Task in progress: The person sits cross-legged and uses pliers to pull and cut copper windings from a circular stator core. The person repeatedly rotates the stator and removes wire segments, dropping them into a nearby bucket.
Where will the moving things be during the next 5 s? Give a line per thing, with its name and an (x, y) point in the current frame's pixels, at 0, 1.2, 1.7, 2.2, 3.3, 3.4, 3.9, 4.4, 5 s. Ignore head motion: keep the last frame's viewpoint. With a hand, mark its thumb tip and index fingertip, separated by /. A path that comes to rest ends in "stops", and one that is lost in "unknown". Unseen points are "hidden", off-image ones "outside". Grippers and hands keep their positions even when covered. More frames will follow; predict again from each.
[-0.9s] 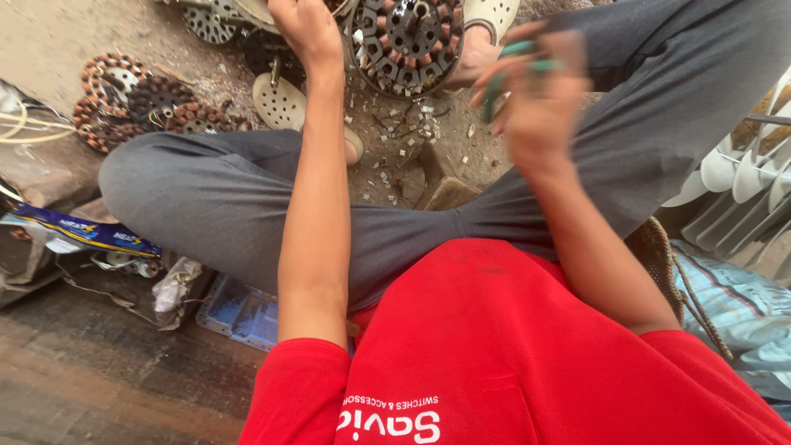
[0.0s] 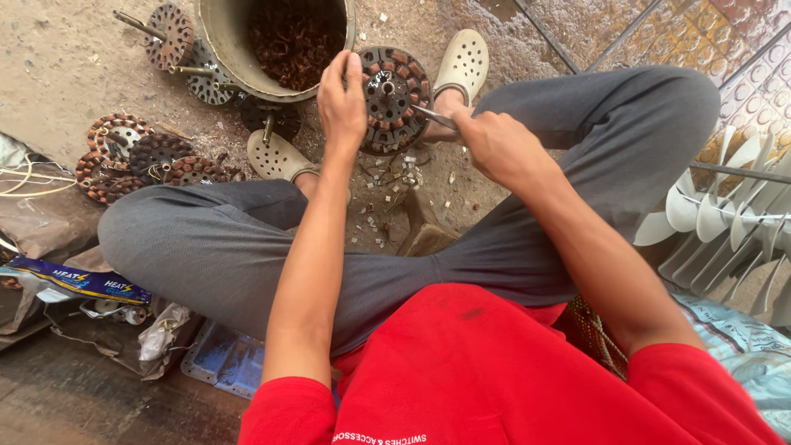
green-handled pliers: (450, 122) (467, 127) (465, 185) (401, 93) (489, 106) (484, 107) (466, 116) (468, 118) (470, 93)
round stator core with copper windings: (388, 99) (389, 97) (392, 99) (377, 87) (391, 93) (390, 93) (383, 103) (382, 103) (388, 96)
small clump of copper wire: hidden hidden (421, 157) (381, 8) hidden hidden hidden hidden hidden
left hand: (349, 55)/(346, 50) (365, 64)/(353, 49) (374, 62)/(358, 50) (341, 48)/(354, 51) (354, 57)/(348, 59) (354, 56)/(349, 57) (363, 54)/(357, 51) (362, 53)/(361, 56) (373, 55)/(363, 44)
right hand: (475, 140)/(470, 129) (485, 121)/(479, 114) (471, 221)/(451, 198) (416, 163)/(368, 108) (512, 124)/(489, 101) (507, 127)/(487, 103) (474, 135)/(485, 126) (483, 162)/(483, 125) (499, 87)/(488, 74)

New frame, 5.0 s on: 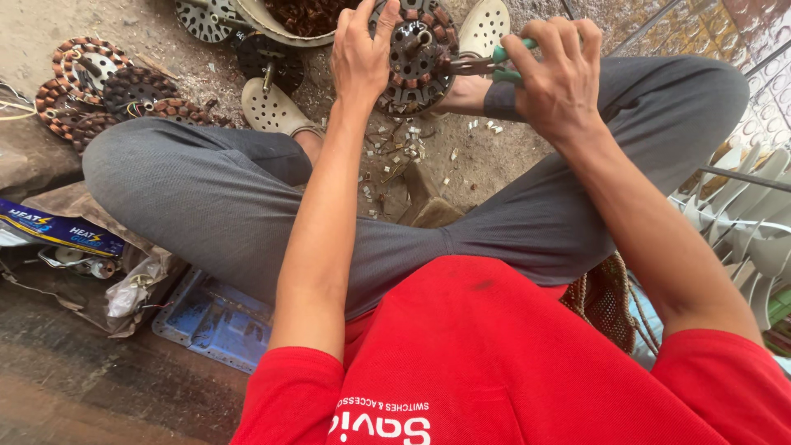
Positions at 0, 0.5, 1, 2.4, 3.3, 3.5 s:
green-handled pliers: (492, 66) (484, 109) (474, 131) (522, 61) (470, 107) (459, 114)
round stator core with copper windings: (414, 54) (418, 58) (420, 60) (420, 54) (404, 65) (399, 64)
left hand: (392, 9)/outside (393, 6)/(384, 2) (397, 7)/(387, 15) (396, 0)/(387, 22) (378, 0)/(370, 24) outside/(374, 13)
right hand: (522, 63)/(514, 47) (497, 102)/(476, 114) (474, 151)/(447, 163) (518, 87)/(513, 63) (467, 116)/(464, 109) (454, 131)/(454, 124)

